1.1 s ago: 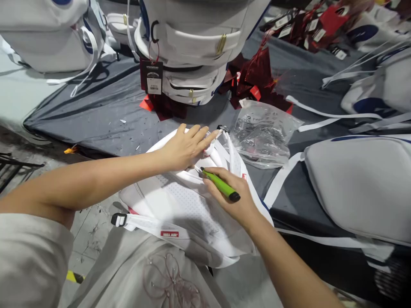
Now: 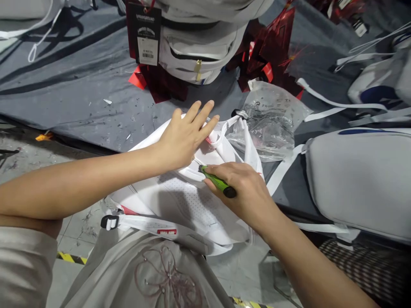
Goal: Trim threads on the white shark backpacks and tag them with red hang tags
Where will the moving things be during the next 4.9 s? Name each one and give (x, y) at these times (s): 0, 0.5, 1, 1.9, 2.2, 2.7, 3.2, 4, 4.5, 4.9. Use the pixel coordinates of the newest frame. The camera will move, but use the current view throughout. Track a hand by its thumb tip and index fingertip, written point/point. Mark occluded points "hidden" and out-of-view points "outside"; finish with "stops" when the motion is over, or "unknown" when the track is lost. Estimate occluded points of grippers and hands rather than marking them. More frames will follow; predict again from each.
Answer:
green thread trimmer pen: (218, 181) (215, 180) (215, 182) (193, 173) (189, 170) (188, 173) (185, 168) (321, 191) (281, 157) (265, 144)
white shark backpack: (189, 190) (188, 187) (191, 193) (203, 200) (201, 200) (194, 199) (191, 198) (183, 188) (188, 194) (187, 195)
left hand: (202, 154)/(222, 117) (197, 151)/(222, 116) (181, 155)/(213, 114) (165, 147)/(184, 98) (164, 146)/(183, 100) (165, 146)/(185, 103) (165, 146)/(185, 104) (165, 143)/(179, 103) stops
right hand: (203, 179)/(201, 174) (201, 175)/(201, 173) (201, 175)/(200, 174) (183, 170)/(182, 162) (177, 164)/(176, 160) (176, 165)/(176, 160) (176, 165)/(175, 160) (288, 172)/(280, 160) unknown

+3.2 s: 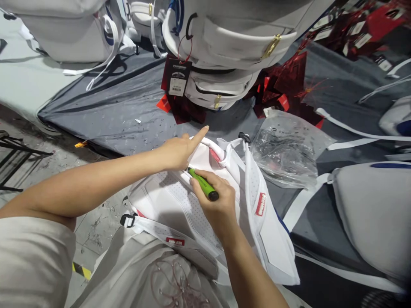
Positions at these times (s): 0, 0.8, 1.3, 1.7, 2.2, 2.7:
green thread trimmer pen: (204, 184) (350, 225) (304, 185) (285, 169) (285, 193) (198, 186)
white shark backpack: (207, 214) (195, 203) (195, 209) (196, 209) (205, 216) (200, 213)
small black and pink card: hidden hidden hidden (273, 168) (242, 178) hidden
left hand: (185, 162)/(206, 128) (185, 160)/(201, 127) (183, 159)/(195, 127) (183, 159)/(198, 127) (188, 164)/(203, 127) (172, 179)/(175, 142)
right hand: (195, 180)/(195, 175) (310, 200)/(300, 187) unknown

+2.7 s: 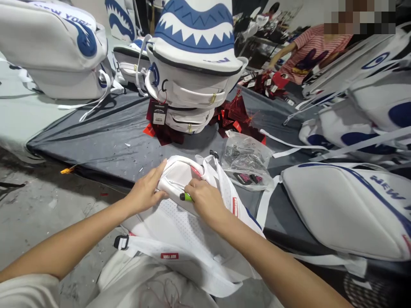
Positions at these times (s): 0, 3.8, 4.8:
green thread trimmer pen: (187, 197) (293, 233) (242, 229)
white shark backpack: (191, 221) (338, 148) (338, 148)
white shark backpack: (194, 58) (173, 201) (171, 189)
left hand: (164, 193)/(165, 161) (211, 181)/(213, 175) (204, 185)/(204, 174)
right hand: (195, 194)/(187, 196) (271, 219)/(259, 201) (227, 211)/(228, 202)

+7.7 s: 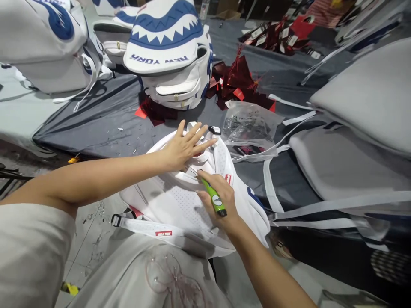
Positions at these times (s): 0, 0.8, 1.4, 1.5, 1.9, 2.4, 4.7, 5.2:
green thread trimmer pen: (214, 196) (211, 180) (207, 178) (209, 179) (208, 180) (185, 171) (249, 146) (248, 150)
white shark backpack: (193, 197) (189, 186) (185, 183) (185, 183) (185, 184) (190, 189) hidden (185, 189)
left hand: (186, 169)/(215, 139) (191, 159)/(202, 131) (193, 159)/(201, 133) (195, 160)/(202, 133) (189, 157)/(201, 133) (174, 162)/(190, 128) unknown
right hand: (197, 188)/(197, 172) (202, 178)/(196, 171) (200, 176)/(196, 172) (199, 176)/(196, 173) (198, 176)/(196, 173) (180, 170)/(177, 165) (245, 151)/(246, 145) (252, 151)/(246, 150)

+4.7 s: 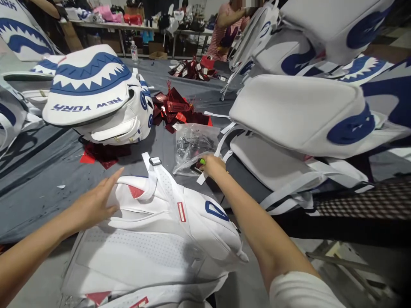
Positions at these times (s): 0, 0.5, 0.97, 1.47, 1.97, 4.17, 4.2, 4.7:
green thread trimmer pen: (202, 161) (203, 166) (195, 163) (195, 228) (149, 218) (354, 148) (357, 147) (259, 134)
white shark backpack: hidden (149, 245) (155, 242) (151, 270) (141, 275) (353, 27) stops
white shark backpack: (96, 92) (96, 92) (96, 92) (96, 92) (96, 92) (91, 97) (90, 95) (88, 103)
small black and pink card: hidden hidden (190, 166) (171, 206) (133, 218) hidden hidden hidden
right hand: (201, 167)/(200, 161) (206, 167)/(201, 166) (197, 165)/(194, 164) (186, 208)/(172, 205) (155, 218)/(142, 218) unknown

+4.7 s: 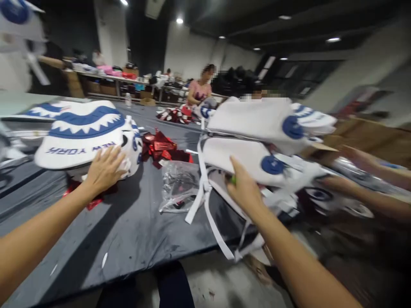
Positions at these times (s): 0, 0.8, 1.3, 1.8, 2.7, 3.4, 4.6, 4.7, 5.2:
green thread trimmer pen: (231, 179) (161, 244) (188, 283) (162, 259) (139, 264) (183, 275) (175, 266) (171, 264) (174, 260)
white shark backpack: (89, 139) (99, 144) (101, 143) (78, 270) (92, 258) (132, 269) (104, 259) (101, 255) (102, 246)
left hand: (129, 164)/(127, 151) (87, 194)/(91, 179) (76, 133)/(64, 151) outside (128, 228)/(121, 219) (113, 222)/(101, 213) (138, 255)/(135, 256) (139, 254)/(135, 255) (140, 253)/(137, 252)
right hand: (232, 182)/(233, 162) (153, 249)/(149, 232) (170, 279)/(170, 265) (147, 248)/(152, 228) (130, 272)/(141, 258) (173, 276)/(179, 275) (154, 251)/(158, 256) (154, 252)/(157, 257) (154, 247)/(157, 255)

